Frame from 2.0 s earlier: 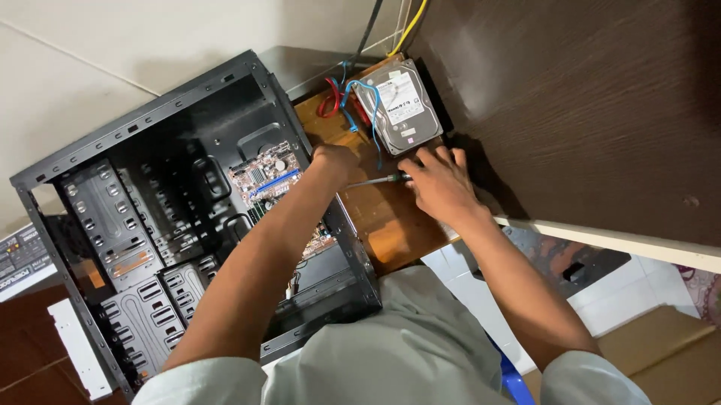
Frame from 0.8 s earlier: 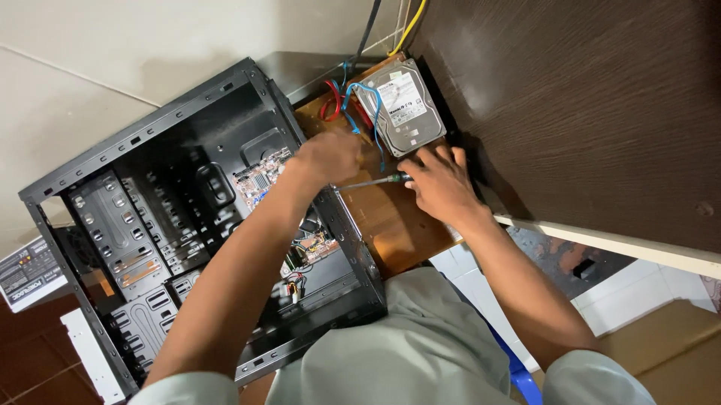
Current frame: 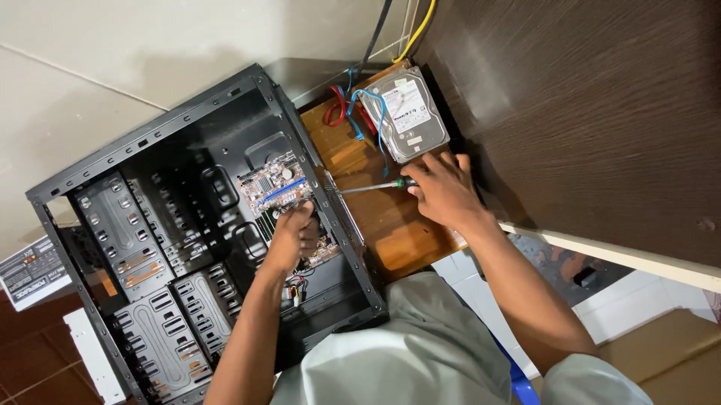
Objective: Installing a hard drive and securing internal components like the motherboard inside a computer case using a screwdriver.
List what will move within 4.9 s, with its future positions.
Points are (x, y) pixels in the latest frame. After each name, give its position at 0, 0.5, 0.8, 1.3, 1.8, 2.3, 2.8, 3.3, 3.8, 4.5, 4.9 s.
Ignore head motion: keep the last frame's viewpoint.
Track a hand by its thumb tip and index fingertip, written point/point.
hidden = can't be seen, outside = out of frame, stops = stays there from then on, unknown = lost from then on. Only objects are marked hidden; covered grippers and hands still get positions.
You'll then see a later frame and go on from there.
green-handled screwdriver: (391, 185) (386, 172) (388, 171) (388, 172) (391, 176) (388, 175) (389, 178) (387, 174) (388, 170) (384, 173) (384, 165)
left hand: (313, 205)/(314, 230) (330, 215)/(322, 232) (330, 219)/(321, 226) (329, 220)/(329, 204) (325, 219)/(328, 203) (328, 217)/(328, 207) (323, 218)/(321, 205) (322, 221)/(320, 207) (330, 232)/(318, 205) (329, 228)/(320, 203) (325, 235)/(316, 204)
right hand: (413, 191)/(410, 178) (406, 169)/(404, 159) (406, 179)/(405, 159) (402, 185)/(404, 163) (404, 173)/(402, 168) (403, 180)/(401, 164) (402, 186)/(401, 164) (394, 170)/(397, 162) (401, 172)/(401, 158) (398, 182)/(392, 161) (393, 170)/(389, 154)

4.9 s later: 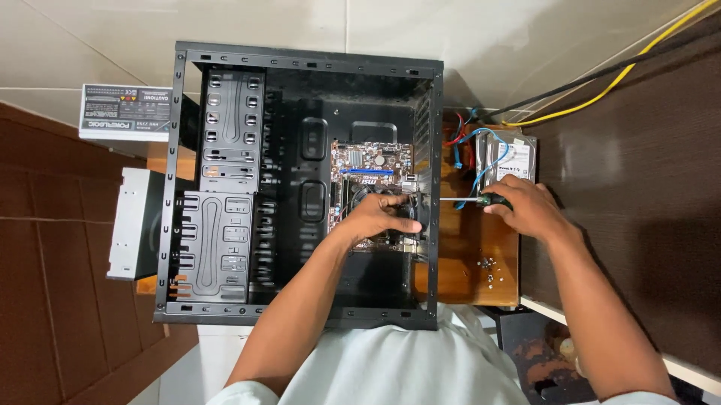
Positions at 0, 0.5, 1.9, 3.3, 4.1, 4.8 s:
left hand: (418, 229)/(405, 199) (416, 222)/(409, 196) (409, 212)/(409, 200) (406, 211)/(413, 197) (428, 198)/(418, 202) (427, 216)/(418, 213)
right hand: (487, 207)/(486, 192) (489, 211)/(490, 195) (490, 208)/(485, 206) (492, 225)/(492, 208) (493, 215)/(497, 201) (491, 217)/(499, 198)

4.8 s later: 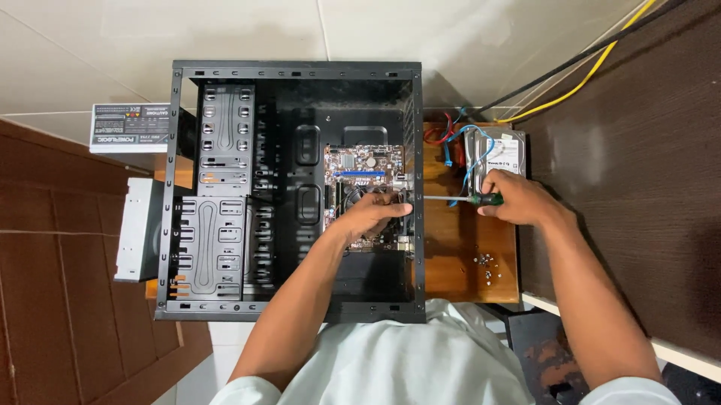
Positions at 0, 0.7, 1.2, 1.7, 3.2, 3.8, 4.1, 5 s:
left hand: (411, 210)/(405, 209) (412, 230)/(394, 192) (409, 225)/(393, 197) (409, 228)/(391, 199) (405, 227)/(389, 200) (411, 222)/(391, 200) (408, 226)/(391, 196) (407, 228)/(393, 197)
right hand: (479, 210)/(486, 192) (481, 206)/(485, 194) (480, 218)/(485, 193) (489, 200)/(488, 197) (491, 209)/(490, 200) (491, 216)/(491, 198) (493, 210)/(486, 199) (484, 207)/(479, 193)

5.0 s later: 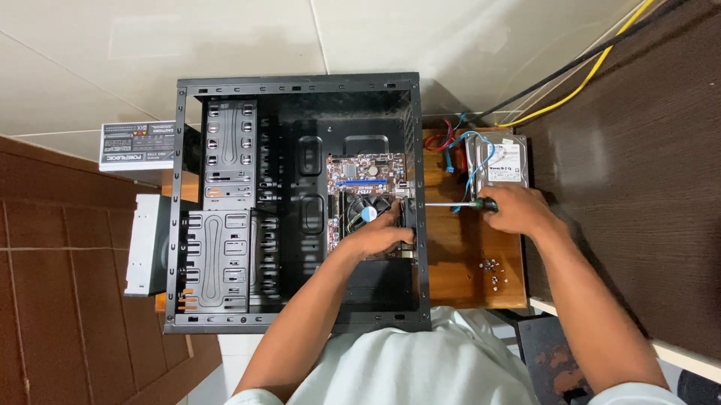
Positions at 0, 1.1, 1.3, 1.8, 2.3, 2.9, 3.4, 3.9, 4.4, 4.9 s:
green-handled screwdriver: (471, 204) (471, 209) (471, 208) (470, 207) (471, 206) (470, 210) (470, 210) (469, 207) (477, 225) (485, 238)
left hand: (410, 236)/(396, 205) (411, 236)/(395, 203) (411, 236)/(395, 203) (410, 239)/(393, 204) (411, 236)/(395, 203) (411, 232)/(394, 202) (411, 237)/(394, 203) (411, 234)/(395, 203) (414, 239)/(396, 203) (372, 208)/(390, 206)
right hand: (487, 213)/(482, 199) (481, 224)/(485, 200) (484, 219)/(487, 204) (482, 215)/(479, 201) (487, 212)/(487, 200) (484, 218)/(486, 202) (482, 218)/(481, 203) (481, 215)/(481, 201) (474, 246)/(479, 242) (475, 254)/(481, 247)

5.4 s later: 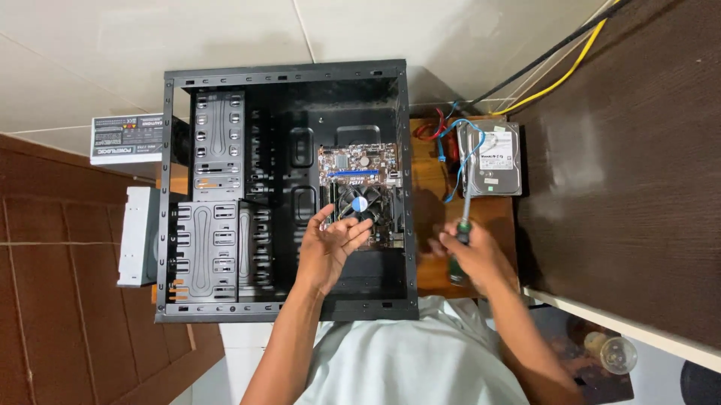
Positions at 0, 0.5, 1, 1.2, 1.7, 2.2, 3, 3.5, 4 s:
green-handled screwdriver: (464, 225) (430, 236) (444, 245) (436, 271) (437, 263) (512, 253) (469, 247) (467, 240) (381, 245)
left hand: (342, 232)/(332, 208) (338, 219)/(345, 213) (374, 255)/(368, 245) (374, 265)/(363, 241) (354, 254)/(348, 249) (322, 273)/(335, 264) (331, 271)/(333, 281) (331, 269)/(347, 269) (351, 274)/(361, 260)
right hand: (438, 237)/(448, 237) (413, 252)/(419, 250) (443, 260)/(443, 253) (439, 286)/(432, 264) (440, 283)/(431, 264) (505, 267)/(506, 261) (475, 262)/(478, 250) (467, 253)/(472, 245) (360, 270)/(374, 266)

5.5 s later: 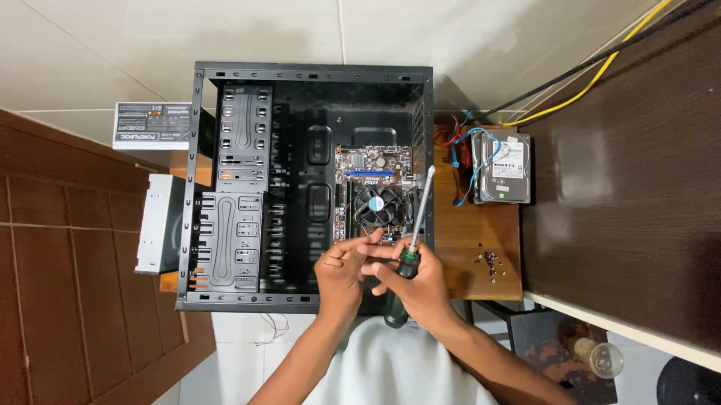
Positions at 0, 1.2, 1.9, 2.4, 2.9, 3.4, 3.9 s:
green-handled screwdriver: (412, 247) (402, 271) (396, 274) (394, 278) (393, 282) (397, 281) (402, 280)
left hand: (366, 242)/(368, 237) (342, 222)/(351, 219) (346, 223)/(349, 216) (344, 223)/(349, 220) (343, 222)/(350, 217) (347, 227)/(353, 216) (358, 231)/(371, 226)
right hand: (372, 266)/(390, 258) (404, 291)/(401, 262) (399, 295)/(396, 264) (403, 299)/(400, 277) (403, 298)/(396, 278) (407, 299)/(401, 280) (406, 300)/(407, 280)

